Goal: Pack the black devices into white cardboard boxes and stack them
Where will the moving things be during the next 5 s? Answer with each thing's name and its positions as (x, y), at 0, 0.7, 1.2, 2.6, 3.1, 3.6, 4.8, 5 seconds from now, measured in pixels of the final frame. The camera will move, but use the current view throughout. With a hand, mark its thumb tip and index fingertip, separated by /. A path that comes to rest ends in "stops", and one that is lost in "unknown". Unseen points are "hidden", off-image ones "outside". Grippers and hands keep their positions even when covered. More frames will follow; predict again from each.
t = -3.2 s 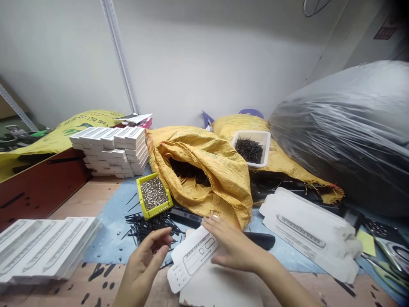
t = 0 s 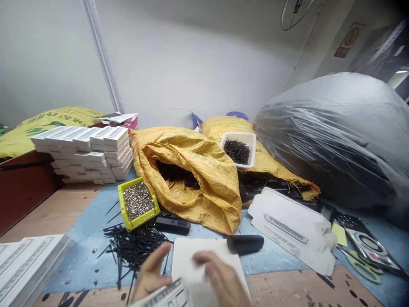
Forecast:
white cardboard box: hidden (159, 269) (98, 285) hidden outside outside stops
white cardboard box: hidden hidden hidden hidden (286, 217) (291, 215) (183, 279) (179, 274)
long black device: (245, 244) (174, 240) hidden hidden hidden hidden hidden hidden
right hand: (213, 258)/(209, 240) (184, 242)/(188, 227) (157, 260)/(154, 272) unknown

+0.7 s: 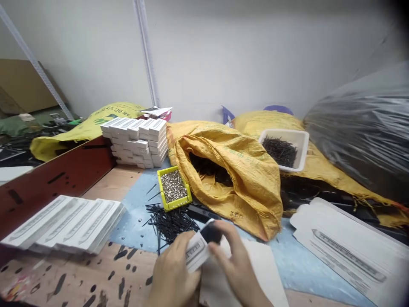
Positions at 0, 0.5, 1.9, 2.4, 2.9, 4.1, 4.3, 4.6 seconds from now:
white cardboard box: (194, 254) (144, 251) hidden (58, 217) stops
white cardboard box: hidden hidden hidden (349, 241) (361, 240) (224, 271) (220, 265) (205, 248)
left hand: (186, 265)/(191, 236) (143, 264)/(142, 241) unknown
right hand: (221, 236)/(223, 223) (189, 246)/(187, 256) unknown

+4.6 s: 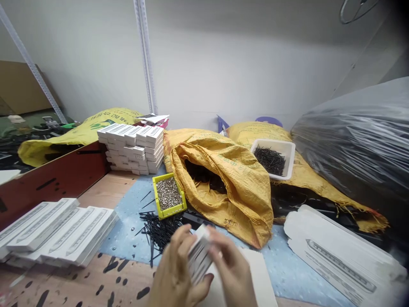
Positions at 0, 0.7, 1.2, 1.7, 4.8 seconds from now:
white cardboard box: (199, 254) (162, 247) (140, 244) (156, 252) (20, 220)
long black device: (195, 220) (193, 212) (145, 240) (168, 247) hidden
left hand: (197, 265)/(187, 238) (158, 257)/(161, 236) (141, 252)/(141, 232) (161, 264)/(166, 235) (172, 190)/(175, 194)
right hand: (217, 244)/(212, 238) (193, 209)/(202, 189) (185, 235)/(184, 241) (170, 225)/(170, 229) (212, 184)/(207, 176)

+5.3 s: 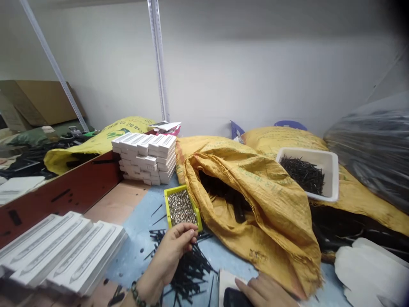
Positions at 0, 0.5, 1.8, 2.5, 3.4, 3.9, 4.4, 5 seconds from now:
long black device: hidden hidden outside outside (275, 304) stops
left hand: (197, 229)/(197, 227) outside/(220, 305) outside (204, 284)/(202, 274) outside outside outside outside

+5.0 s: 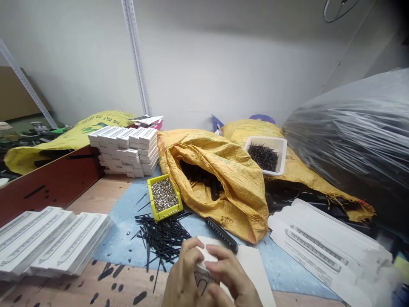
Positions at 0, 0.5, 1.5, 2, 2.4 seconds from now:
white cardboard box: (204, 273) (172, 265) (133, 255) (147, 264) (154, 272)
long black device: (221, 235) (221, 235) (174, 244) (153, 249) (153, 256)
right hand: (208, 285)/(201, 277) (206, 243)/(207, 231) (184, 256)/(185, 265) (167, 249)/(162, 254) (167, 242)/(165, 233)

